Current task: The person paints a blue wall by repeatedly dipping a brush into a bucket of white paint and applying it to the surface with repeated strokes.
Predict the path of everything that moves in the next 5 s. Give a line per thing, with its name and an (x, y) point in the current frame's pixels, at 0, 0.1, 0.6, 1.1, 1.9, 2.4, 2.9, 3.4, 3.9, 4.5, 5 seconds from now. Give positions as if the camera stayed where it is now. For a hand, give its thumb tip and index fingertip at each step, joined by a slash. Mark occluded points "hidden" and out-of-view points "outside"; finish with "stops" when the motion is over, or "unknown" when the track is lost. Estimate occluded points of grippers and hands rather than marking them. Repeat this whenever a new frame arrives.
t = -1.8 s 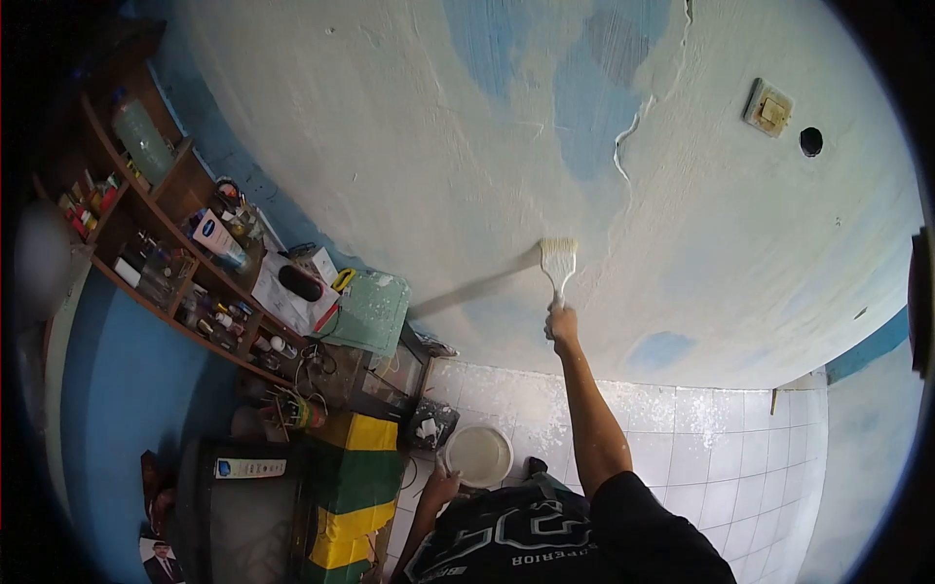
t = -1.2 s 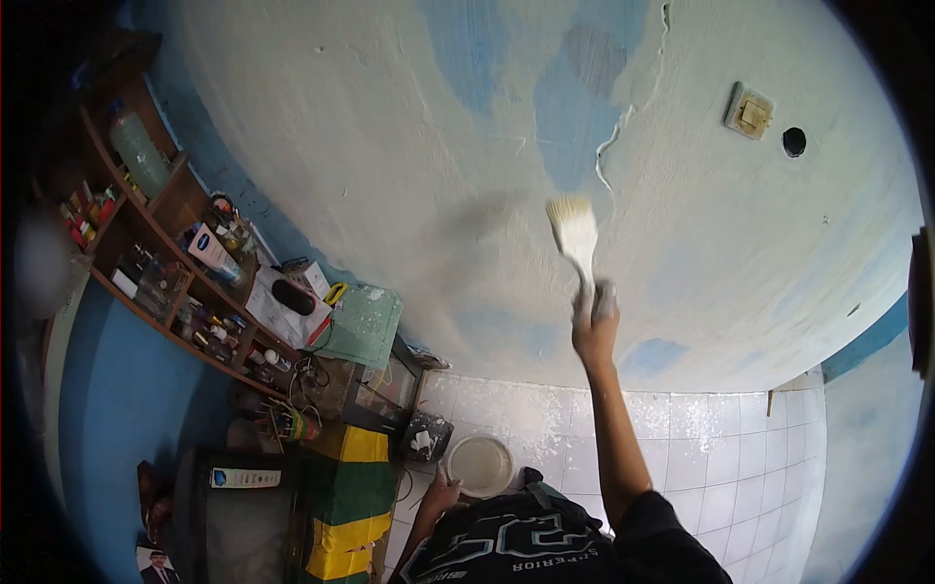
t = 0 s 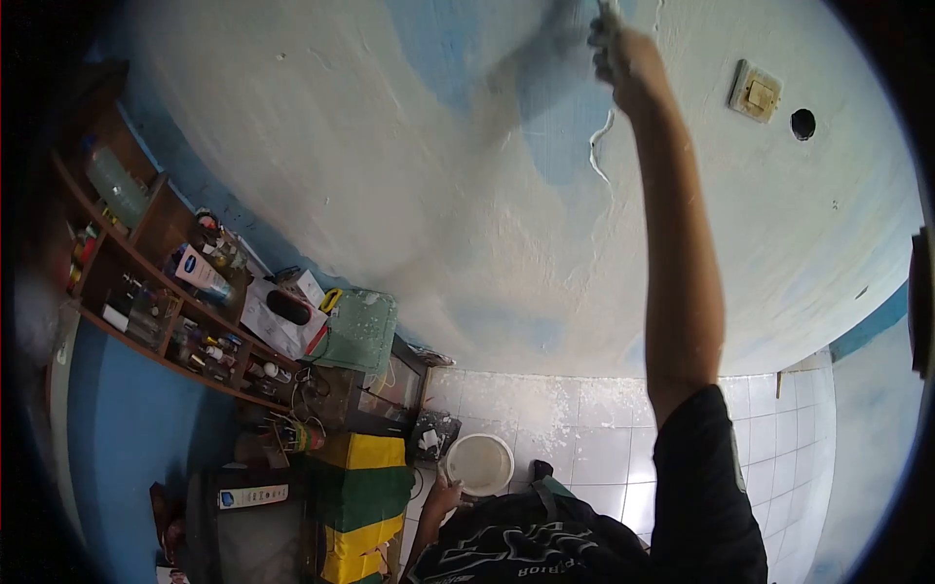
wide white paintbrush: (606, 9) (604, 59) (585, 325) (645, 85) (624, 147) (606, 298) (677, 106) (587, 329) (696, 81) (602, 331) (679, 219)
small white paint bucket: (479, 464) (480, 463) (485, 465) (485, 459) (487, 465) (500, 470) (528, 449) (538, 454) (536, 453) (532, 460) (531, 471)
left hand: (462, 484)/(442, 463) (463, 482)/(443, 462) (468, 479)/(448, 462) (468, 477)/(445, 457) (468, 483)/(450, 461) (484, 486)/(460, 464) (503, 466)/(489, 443) (524, 472)/(498, 457) (519, 472)/(493, 455) (518, 480)/(498, 462) (517, 490)/(496, 473)
right hand: (605, 25)/(589, 45) (601, 102)/(588, 116) (581, 324)/(576, 336) (650, 145)/(645, 161) (638, 198)/(634, 212) (606, 313)/(601, 321) (672, 152)/(655, 168) (587, 332)/(582, 341) (699, 128)/(673, 133) (602, 334)/(597, 347) (675, 250)/(662, 260)

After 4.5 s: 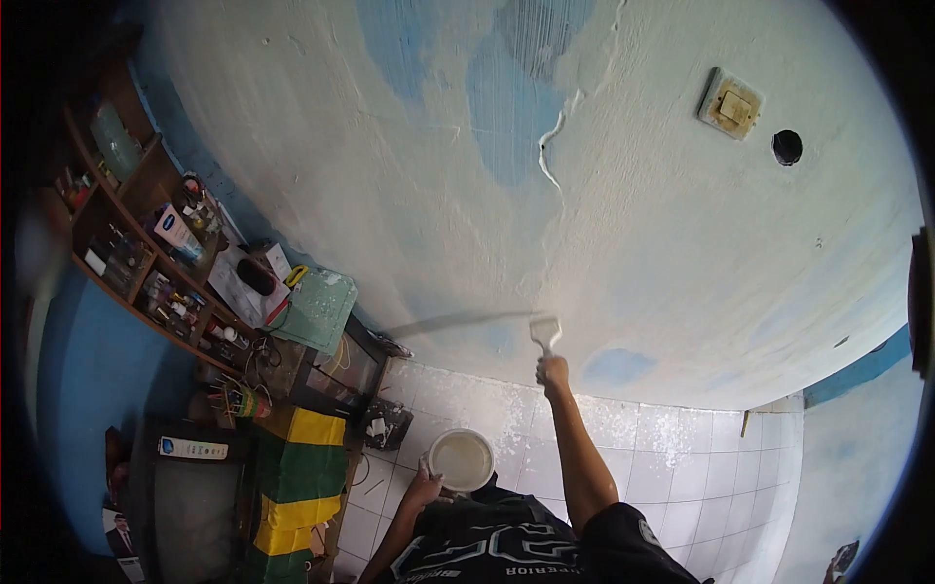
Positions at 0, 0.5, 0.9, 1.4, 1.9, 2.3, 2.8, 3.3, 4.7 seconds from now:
wide white paintbrush: (546, 340) (633, 233) (594, 342) (690, 201) (597, 372) (600, 379) (585, 209) (582, 207) (611, 312)
left hand: (442, 477)/(426, 456) (439, 486)/(423, 466) (435, 491)/(418, 475) (451, 478)/(434, 459) (444, 479)/(427, 458) (449, 475)/(430, 453) (444, 478)/(425, 457) (441, 481)/(423, 460) (433, 488)/(415, 467)
right hand: (545, 343)/(538, 356) (624, 264)/(609, 273) (590, 353)/(585, 359) (693, 242)/(672, 250) (599, 383)/(592, 397) (597, 407)/(591, 411) (605, 259)/(608, 246) (615, 231)/(617, 228) (608, 336)/(600, 343)

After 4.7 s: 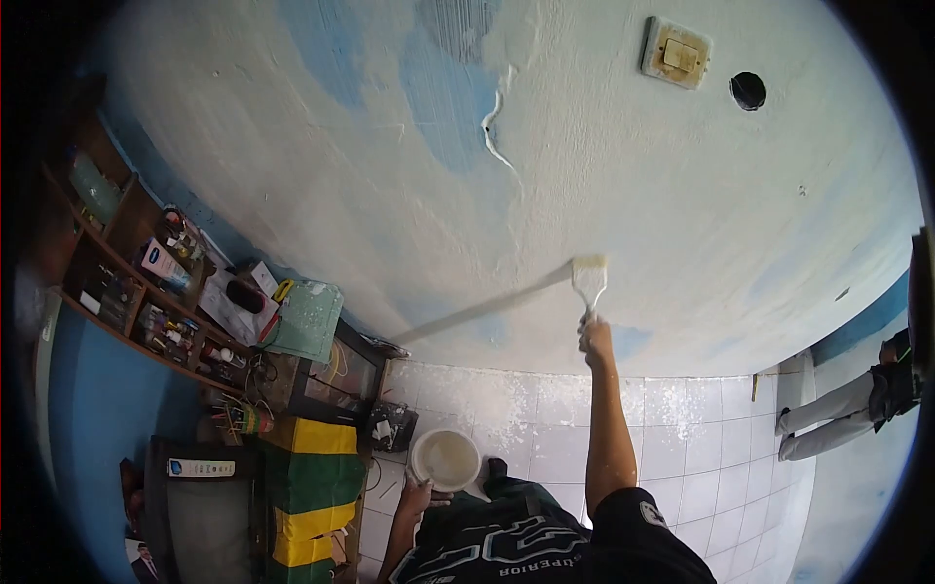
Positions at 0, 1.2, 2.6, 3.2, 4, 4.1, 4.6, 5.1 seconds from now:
wide white paintbrush: (590, 288) (590, 276) (491, 134) (501, 152) (534, 234) (547, 269) (510, 252) (533, 248)
small white paint bucket: (446, 460) (462, 457) (455, 463) (439, 457) (444, 454) (436, 456) (426, 466) (431, 465)
right hand: (590, 312)/(583, 321) (599, 291)/(591, 305) (536, 174)/(542, 168) (544, 195)/(549, 190) (559, 258)/(565, 259) (567, 285)/(571, 278) (506, 289)/(503, 293) (540, 272)/(531, 286)

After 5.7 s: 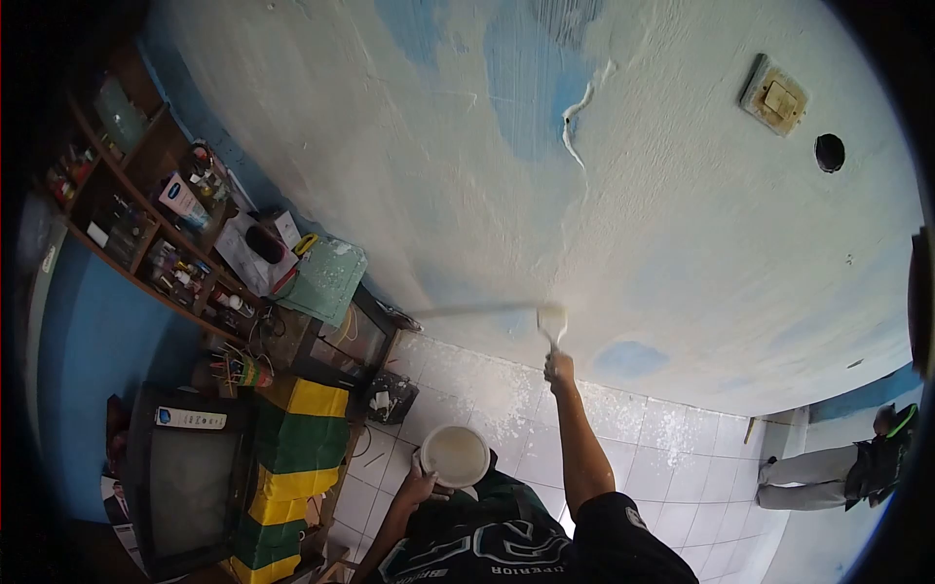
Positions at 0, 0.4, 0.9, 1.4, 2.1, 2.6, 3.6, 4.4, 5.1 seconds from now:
wide white paintbrush: (554, 331) (634, 216) (568, 316) (677, 192) (571, 355) (597, 125) (600, 197) (570, 192) (597, 137)
small white paint bucket: (454, 456) (453, 461) (447, 456) (482, 428) (484, 408) (480, 415) (477, 426) (457, 434) (445, 441)
left hand: (435, 474)/(421, 453) (435, 477)/(420, 458) (430, 476)/(413, 456) (460, 447)/(445, 422) (463, 428)/(446, 397) (460, 436)/(446, 406) (458, 448)/(442, 420) (439, 455)/(423, 431) (424, 461)/(409, 437)
right hand: (553, 343)/(548, 352) (640, 260)/(622, 273) (565, 338)/(559, 345) (671, 247)/(650, 256) (572, 357)/(567, 371) (637, 186)/(632, 191) (633, 232)/(646, 237) (559, 232)/(546, 243) (619, 203)/(627, 188)

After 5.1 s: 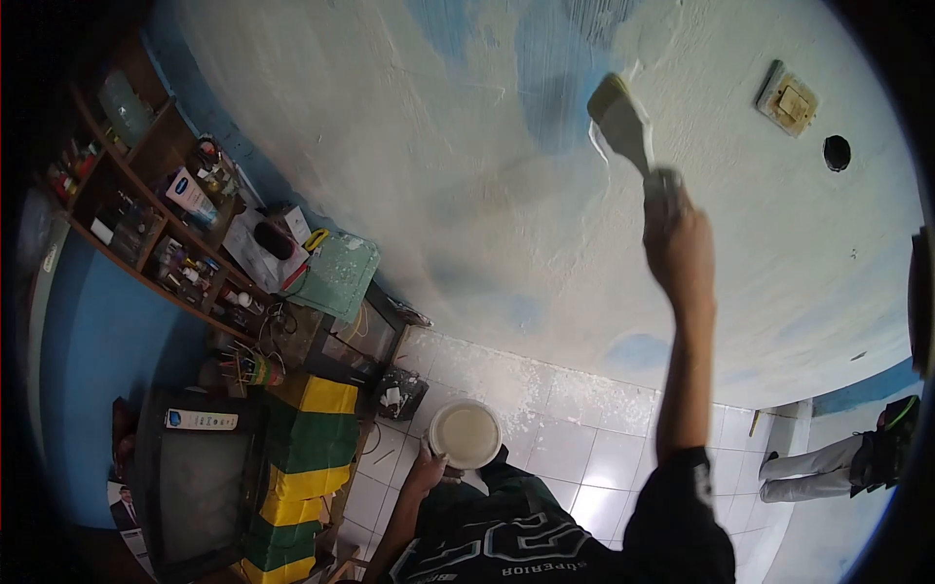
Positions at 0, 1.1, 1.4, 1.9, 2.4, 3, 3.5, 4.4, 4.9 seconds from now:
wide white paintbrush: (630, 134) (624, 187) (620, 325) (548, 292) (537, 316) (533, 302) (534, 293) (523, 306) (517, 325)
small white paint bucket: (465, 435) (467, 438) (467, 444) (457, 446) (458, 451) (473, 404) (473, 366) (473, 381) (469, 384)
left hand: (444, 456)/(427, 432) (451, 459)/(437, 438) (449, 463)/(434, 443) (440, 465)/(425, 446) (442, 472)/(426, 451) (456, 421)/(440, 402) (457, 386)/(441, 369) (459, 398)/(445, 383) (453, 400)/(442, 384)
right hand: (651, 198)/(657, 184) (655, 201)/(656, 203) (645, 333)/(646, 340) (543, 314)/(540, 315) (534, 323)/(532, 329) (527, 320)/(522, 329) (536, 312)/(527, 324) (527, 318)/(520, 330) (513, 340)/(509, 347)

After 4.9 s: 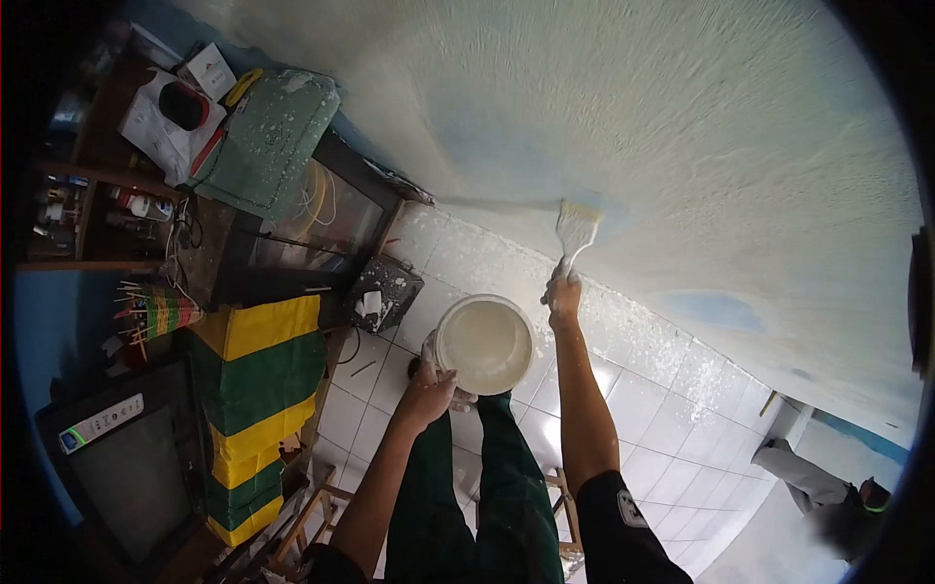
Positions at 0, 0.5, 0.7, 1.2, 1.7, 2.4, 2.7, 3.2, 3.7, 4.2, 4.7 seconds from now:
wide white paintbrush: (574, 239) (645, 189) (623, 163) (530, 227) (585, 127) (505, 160) (518, 149) (468, 206) (458, 131) (449, 180) (518, 235)
small white paint bucket: (484, 345) (461, 350) (447, 339) (394, 357) (392, 369) (398, 370) (397, 360) (390, 360) (359, 355) (367, 378) (339, 434)
left hand: (452, 373)/(435, 337) (434, 377)/(418, 345) (421, 368)/(405, 337) (370, 382)/(356, 352) (368, 399)/(352, 366) (375, 398)/(360, 366) (373, 388)/(359, 357) (364, 386)/(348, 354) (338, 382)/(321, 349) (346, 403)/(331, 372) (326, 472)/(303, 436)
right hand: (565, 264)/(555, 274) (633, 251)/(605, 266) (596, 204)/(567, 217) (528, 244)/(521, 253) (567, 188)/(534, 212) (516, 197)/(498, 215) (503, 190)/(482, 205) (469, 217)/(459, 232) (443, 166)/(434, 183) (455, 190)/(454, 193) (544, 350)/(518, 356)

